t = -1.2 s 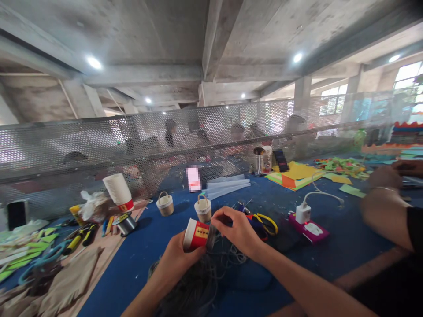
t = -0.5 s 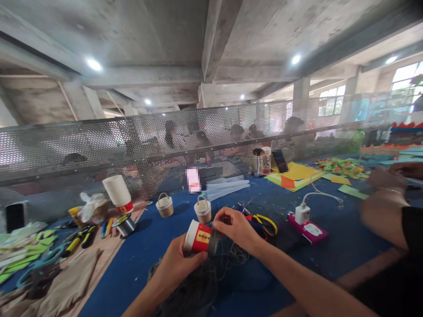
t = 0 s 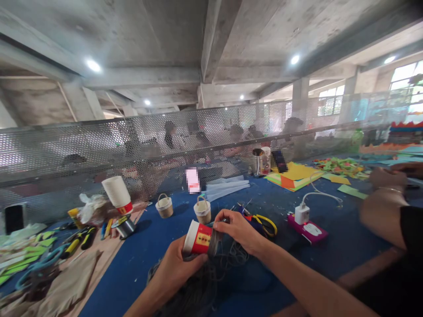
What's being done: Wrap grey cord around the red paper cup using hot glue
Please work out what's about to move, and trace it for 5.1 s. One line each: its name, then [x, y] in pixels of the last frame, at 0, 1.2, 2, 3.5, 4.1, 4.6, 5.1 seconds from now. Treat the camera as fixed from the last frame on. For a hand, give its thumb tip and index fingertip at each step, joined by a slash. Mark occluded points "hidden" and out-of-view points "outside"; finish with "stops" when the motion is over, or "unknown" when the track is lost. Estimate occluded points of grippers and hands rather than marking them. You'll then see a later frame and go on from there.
left hand: [206, 256]/[207, 246] [208, 257]/[208, 248] [193, 238]/[198, 234] [199, 237]/[205, 243] [201, 240]/[208, 243] [199, 242]/[206, 228] [200, 233]/[207, 230]

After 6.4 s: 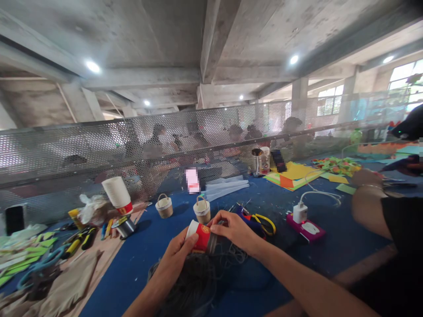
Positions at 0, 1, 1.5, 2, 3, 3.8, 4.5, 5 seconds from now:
red and white paper cup: [201, 237] [200, 235] [201, 236] [201, 236] [201, 236] [202, 234] [194, 225] [191, 224]
blue hot glue gun: [249, 220] [249, 220] [249, 220] [249, 220] [249, 220] [249, 220] [243, 220] [241, 219]
left hand: [201, 233]/[206, 234] [199, 231]/[205, 235] [201, 232]/[205, 236] [199, 232]/[203, 237] [201, 232]/[206, 234] [200, 233]/[206, 234] [190, 226]/[197, 223] [187, 225]/[193, 219]
right hand: [211, 229]/[213, 229] [210, 229]/[211, 229] [213, 225]/[213, 225] [213, 225]/[214, 225] [214, 225]/[213, 225] [214, 221]/[214, 223] [224, 212]/[223, 214] [245, 225]/[246, 216]

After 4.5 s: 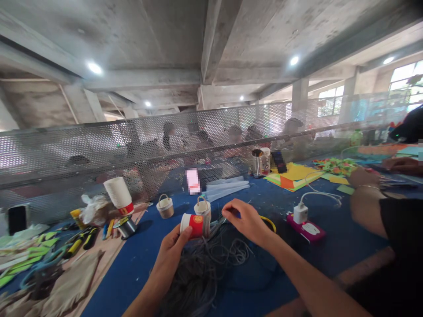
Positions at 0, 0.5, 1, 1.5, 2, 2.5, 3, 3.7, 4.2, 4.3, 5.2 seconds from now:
red and white paper cup: [195, 225] [192, 224] [190, 224] [190, 224] [187, 221] stops
blue hot glue gun: [245, 220] [242, 219] [245, 204] [227, 214] [219, 228] [219, 228] [219, 229] [219, 227] stops
left hand: [192, 226]/[198, 223] [189, 225]/[194, 219] [188, 223]/[195, 218] [186, 222]/[189, 218] [184, 220]/[190, 217] [184, 221]/[190, 216] [184, 221]/[190, 216] [186, 222]/[191, 219] [187, 221]/[192, 219] [187, 221]/[192, 219] [185, 223]/[188, 224]
right hand: [225, 212]/[224, 214] [245, 225]/[247, 217] [244, 206]/[245, 202] [223, 223]/[222, 223] [218, 240]/[228, 239] [219, 240]/[230, 240] [218, 240]/[230, 240] [219, 238]/[231, 238] stops

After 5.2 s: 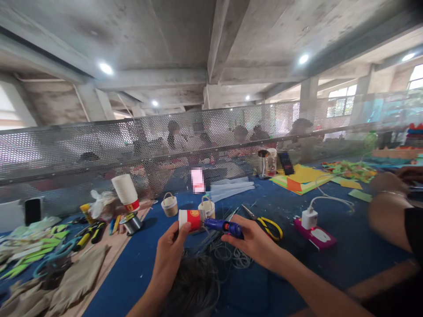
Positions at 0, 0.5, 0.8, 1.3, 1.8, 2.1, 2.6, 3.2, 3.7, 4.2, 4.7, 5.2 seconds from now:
left hand: [189, 223]/[192, 224] [191, 224]/[193, 227] [191, 224]/[191, 234] [191, 224]/[193, 228] [190, 223]/[193, 225] [188, 222]/[191, 225] [188, 222]/[191, 222] [188, 222]/[192, 223] [190, 222]/[194, 224] [191, 224]/[194, 226] [193, 226]/[193, 233] [194, 227]/[195, 228]

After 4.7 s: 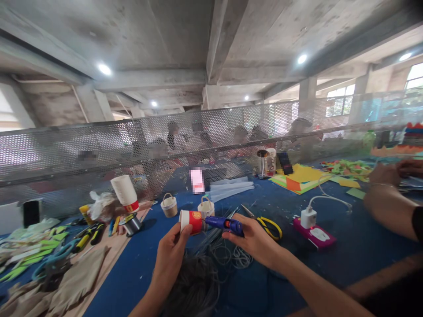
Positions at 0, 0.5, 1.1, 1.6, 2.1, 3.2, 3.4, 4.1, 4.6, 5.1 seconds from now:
grey cord: [210, 244] [210, 244] [210, 244] [209, 243] [209, 241] [210, 244] [209, 244] [209, 242] [205, 233] [209, 234]
blue hot glue gun: [225, 225] [228, 221] [229, 219] [228, 221] [228, 223] [242, 217] [243, 217] [241, 219] [254, 226] [254, 226]
left hand: [192, 226]/[193, 233] [194, 227]/[194, 228] [193, 230]/[194, 230] [192, 228]/[193, 231] [190, 225]/[190, 230] [187, 222]/[193, 220] [187, 222]/[192, 219] [185, 221]/[192, 218] [186, 221]/[193, 223] [196, 227]/[198, 233]
right hand: [225, 235]/[236, 236] [227, 231]/[235, 232] [227, 229]/[228, 228] [226, 231]/[229, 232] [226, 234]/[230, 235] [250, 226]/[248, 217] [252, 226]/[250, 217] [237, 222]/[236, 217] [207, 224]/[207, 228] [210, 218]/[209, 219]

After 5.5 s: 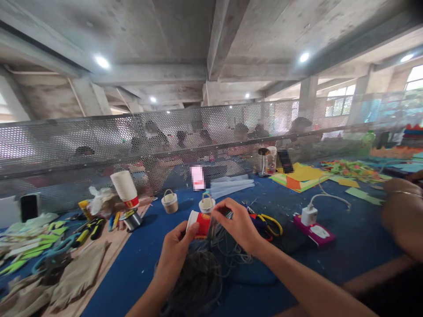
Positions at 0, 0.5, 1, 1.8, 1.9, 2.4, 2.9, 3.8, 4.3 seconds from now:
left hand: [200, 223]/[201, 230] [198, 223]/[201, 230] [198, 223]/[202, 228] [200, 225]/[202, 233] [200, 225]/[202, 232] [199, 224]/[202, 229] [204, 233]/[203, 228] stops

